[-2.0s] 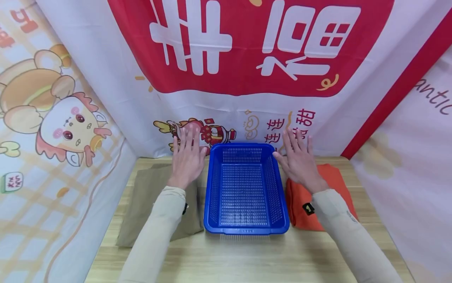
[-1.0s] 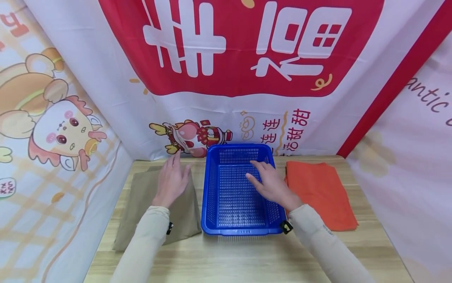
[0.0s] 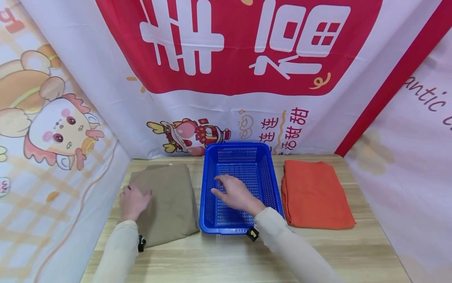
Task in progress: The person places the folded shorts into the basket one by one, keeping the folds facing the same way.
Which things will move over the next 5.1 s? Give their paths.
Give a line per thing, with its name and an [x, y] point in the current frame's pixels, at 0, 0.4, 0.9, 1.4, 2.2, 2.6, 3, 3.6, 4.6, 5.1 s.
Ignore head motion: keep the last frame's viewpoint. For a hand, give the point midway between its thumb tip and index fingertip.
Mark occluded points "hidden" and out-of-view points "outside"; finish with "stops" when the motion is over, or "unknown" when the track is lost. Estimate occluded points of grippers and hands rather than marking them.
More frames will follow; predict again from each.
folded khaki shorts: [160, 203] [160, 203] [160, 204] [156, 209] [155, 212] [154, 212] [156, 206] [165, 188] [218, 175] [238, 176]
left hand: [138, 186] [134, 203] [134, 210] [130, 215] [132, 215] [135, 213] [137, 205] [146, 182] [194, 166] [211, 165]
right hand: [209, 184] [193, 187] [177, 191] [173, 202] [174, 204] [169, 205] [169, 194] [181, 177] [235, 163] [253, 164]

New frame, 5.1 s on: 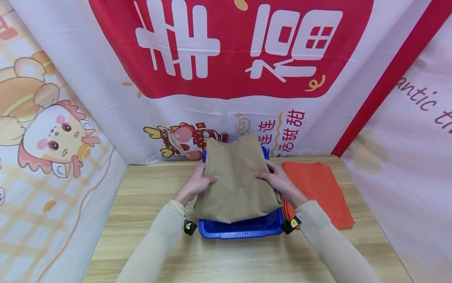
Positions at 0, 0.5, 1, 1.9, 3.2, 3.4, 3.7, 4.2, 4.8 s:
folded khaki shorts: [236, 178] [240, 185] [241, 191] [240, 194] stops
left hand: [209, 169] [216, 177] [218, 185] [220, 184] [216, 197] [222, 190] [230, 182] [250, 177] [275, 179]
right hand: [251, 166] [257, 172] [257, 179] [255, 189] [253, 196] [250, 191] [253, 183] [278, 177] [314, 185]

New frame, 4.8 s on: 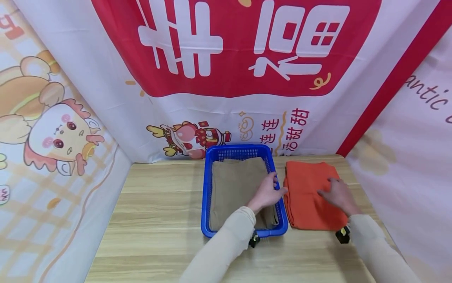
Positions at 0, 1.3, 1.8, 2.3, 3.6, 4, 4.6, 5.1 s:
folded orange shorts: [317, 195] [319, 199] [322, 207] [324, 214] [325, 215] [326, 204] [308, 183] [275, 172]
left hand: [279, 179] [302, 194] [298, 203] [296, 211] [306, 216] unknown
right hand: [319, 185] [333, 203] [337, 208] [339, 217] [332, 202] [331, 192] [318, 170] [287, 160]

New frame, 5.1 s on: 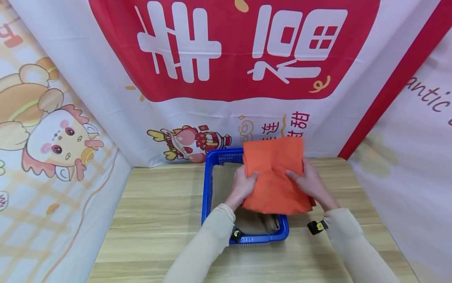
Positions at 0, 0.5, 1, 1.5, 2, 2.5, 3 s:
folded orange shorts: [275, 175] [251, 176] [242, 185] [242, 193] [242, 197] stops
left hand: [254, 170] [230, 168] [221, 176] [221, 188] [215, 193] [224, 196] [221, 201]
right hand: [287, 163] [264, 165] [258, 172] [259, 182] [260, 185] [254, 196] [256, 201]

